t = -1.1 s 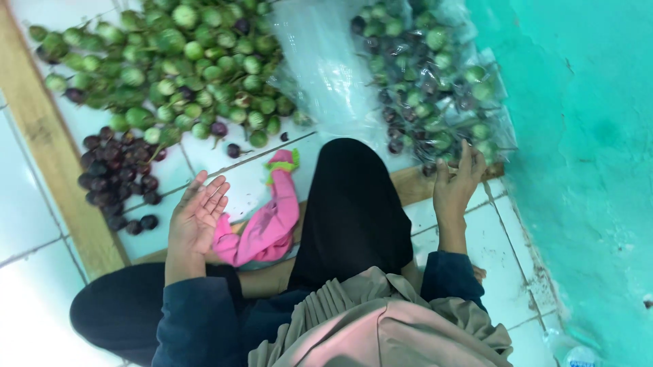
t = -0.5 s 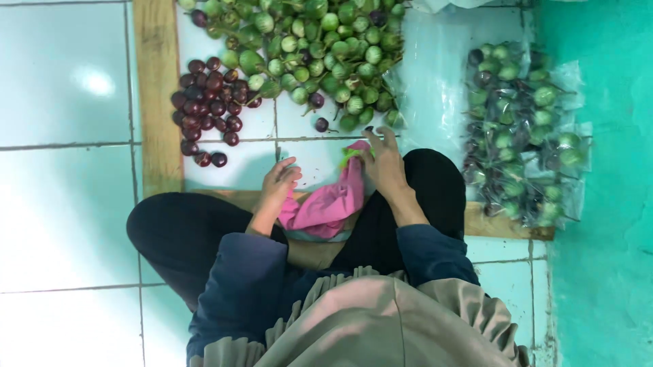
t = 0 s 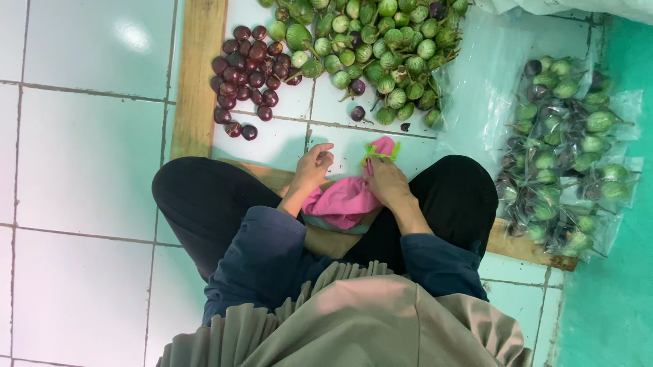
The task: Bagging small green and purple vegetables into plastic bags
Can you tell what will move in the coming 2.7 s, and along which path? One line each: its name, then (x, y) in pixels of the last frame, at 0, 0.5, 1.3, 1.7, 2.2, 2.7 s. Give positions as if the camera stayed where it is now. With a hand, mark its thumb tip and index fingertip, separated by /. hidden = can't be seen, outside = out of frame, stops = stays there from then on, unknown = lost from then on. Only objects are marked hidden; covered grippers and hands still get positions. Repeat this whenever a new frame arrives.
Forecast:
pink cloth with lime-green trim: (349, 194) (331, 199) (327, 198) (328, 203) stops
left hand: (331, 158)/(332, 146) (296, 139)/(300, 129) (326, 151)/(327, 149) (342, 164)/(342, 162) (337, 161)/(334, 162) (336, 165)/(339, 160)
right hand: (365, 177)/(369, 159) (345, 177)/(345, 169) (339, 166)/(334, 148) (336, 172)/(332, 156) (329, 180)/(329, 159) (351, 160)/(345, 149)

